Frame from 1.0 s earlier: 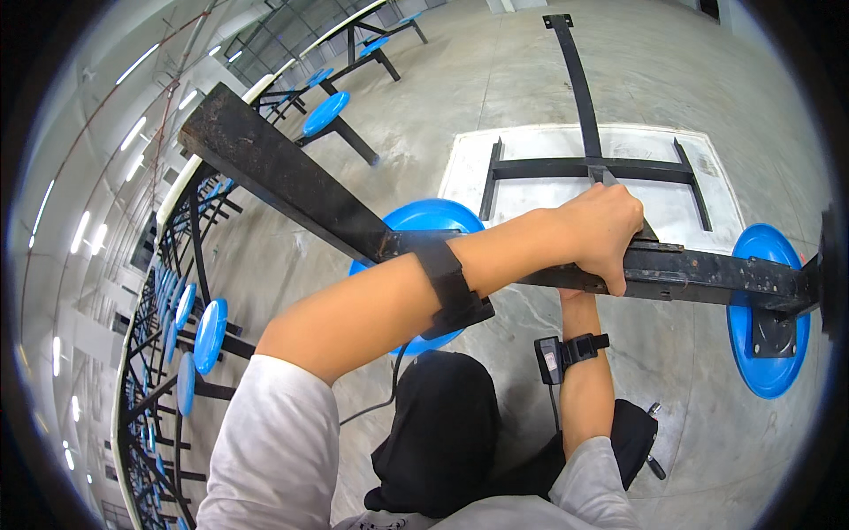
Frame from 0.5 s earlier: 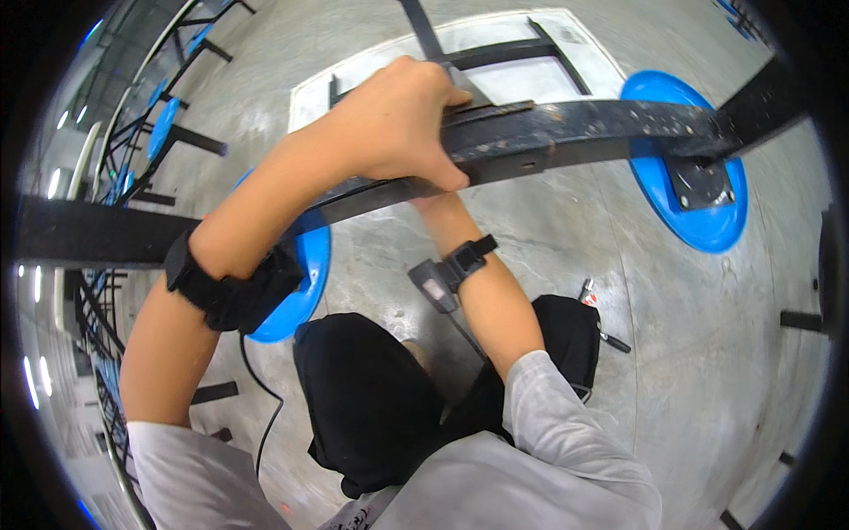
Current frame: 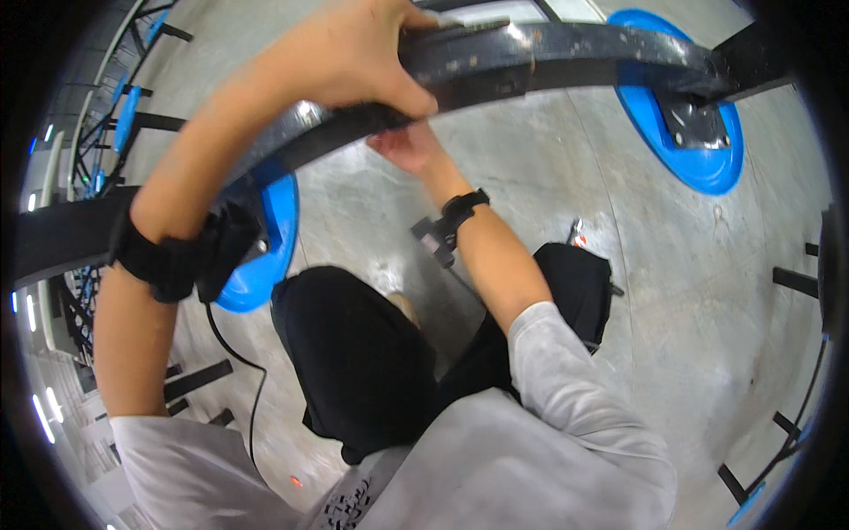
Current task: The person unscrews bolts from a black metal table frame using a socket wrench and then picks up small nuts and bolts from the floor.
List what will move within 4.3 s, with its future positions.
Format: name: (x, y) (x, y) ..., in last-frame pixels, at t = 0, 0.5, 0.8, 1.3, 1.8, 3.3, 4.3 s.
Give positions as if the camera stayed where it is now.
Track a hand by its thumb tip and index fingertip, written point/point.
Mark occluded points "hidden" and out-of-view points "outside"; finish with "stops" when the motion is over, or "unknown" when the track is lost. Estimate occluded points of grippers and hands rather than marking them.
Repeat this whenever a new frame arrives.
black metal seat frame with two blue seats: (411, 82) (300, 125) (312, 137) (416, 80) (426, 77) (518, 201) (525, 204)
long silver bolt: hidden (507, 240) (496, 257) (488, 250) stops
left hand: (419, 101)/(417, 36) (387, 138)/(387, 82) (390, 155)/(386, 92) (380, 113)/(384, 53) (343, 115)/(363, 39) (455, 225)/(459, 202) (466, 229)/(482, 205)
right hand: (401, 101)/(377, 105) (497, 236)/(503, 242) (486, 255)/(495, 259) (518, 195)/(537, 200) (593, 85)/(569, 17) (587, 211)/(582, 197) (579, 275)/(578, 269)

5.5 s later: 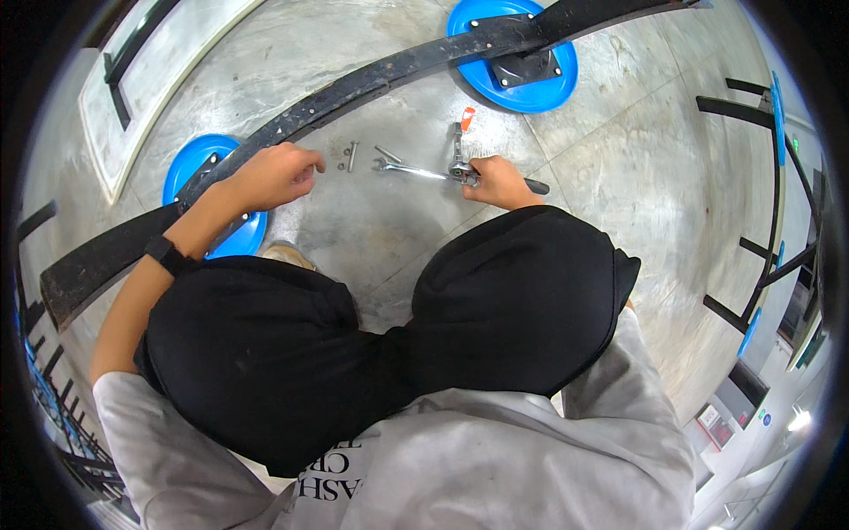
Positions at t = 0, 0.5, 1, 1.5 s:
ratchet socket wrench with black grip: (491, 178) (495, 184) (474, 171) (507, 188)
silver combination wrench: (424, 172) (450, 176) (414, 191) (291, 104)
left hand: (309, 183)/(318, 173) (351, 178)/(368, 155) (383, 201)/(378, 189) (293, 108)/(278, 112)
right hand: (471, 189)/(476, 178) (477, 202)/(481, 203) (461, 185)/(462, 185) (495, 195)/(496, 185)

